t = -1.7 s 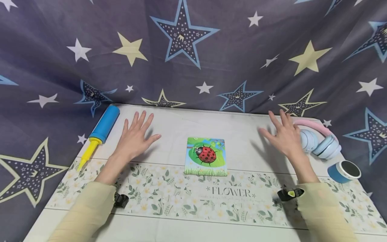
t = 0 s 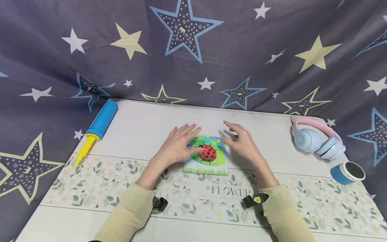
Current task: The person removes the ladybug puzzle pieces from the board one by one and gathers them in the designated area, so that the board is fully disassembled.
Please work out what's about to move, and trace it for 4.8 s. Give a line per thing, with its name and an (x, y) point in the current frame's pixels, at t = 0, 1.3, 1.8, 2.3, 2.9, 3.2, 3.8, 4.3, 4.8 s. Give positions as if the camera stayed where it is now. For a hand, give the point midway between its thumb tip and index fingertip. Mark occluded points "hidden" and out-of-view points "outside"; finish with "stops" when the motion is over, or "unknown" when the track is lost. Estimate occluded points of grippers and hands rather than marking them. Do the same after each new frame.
right hand: (218, 130) (212, 146) (212, 148) (212, 148) (212, 148) (211, 147) (211, 147) (211, 147) (213, 144)

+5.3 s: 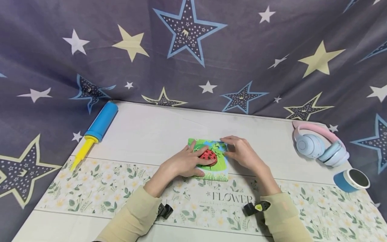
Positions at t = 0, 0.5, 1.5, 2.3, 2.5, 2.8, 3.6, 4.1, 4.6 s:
blue and green corner puzzle piece: (221, 147) (228, 146) (266, 148) (280, 150) stops
right hand: (218, 146) (226, 144) (263, 146) (276, 149) (276, 150) (275, 151) (261, 136) (237, 134) (217, 145)

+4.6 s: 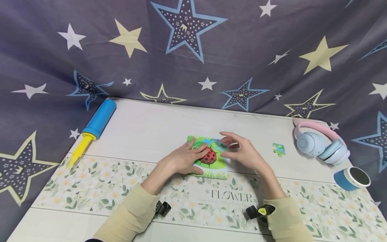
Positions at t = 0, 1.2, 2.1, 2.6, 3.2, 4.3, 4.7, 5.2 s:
red and green puzzle piece: (217, 157) (217, 157) (217, 156) (217, 156) (217, 157) (217, 155) (220, 154) (242, 153)
right hand: (217, 143) (210, 154) (210, 155) (212, 157) (212, 157) (214, 155) (217, 153) (239, 153)

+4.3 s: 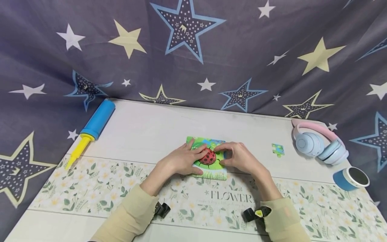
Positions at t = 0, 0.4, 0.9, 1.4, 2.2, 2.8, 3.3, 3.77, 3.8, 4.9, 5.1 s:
red and green puzzle piece: (216, 156) (219, 155) (242, 154) (267, 155) (280, 162) stops
right hand: (213, 156) (216, 154) (239, 154) (264, 155) (276, 162) (276, 163) (265, 145) (236, 135) (234, 135) (210, 160) (209, 161)

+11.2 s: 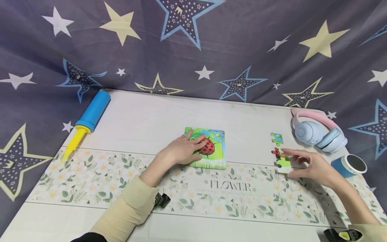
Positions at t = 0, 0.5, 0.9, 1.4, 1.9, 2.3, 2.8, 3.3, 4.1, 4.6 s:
right hand: (279, 161) (281, 166) (281, 165) (275, 145) (245, 123) (227, 117) (208, 125) (207, 132) (208, 136) (209, 136)

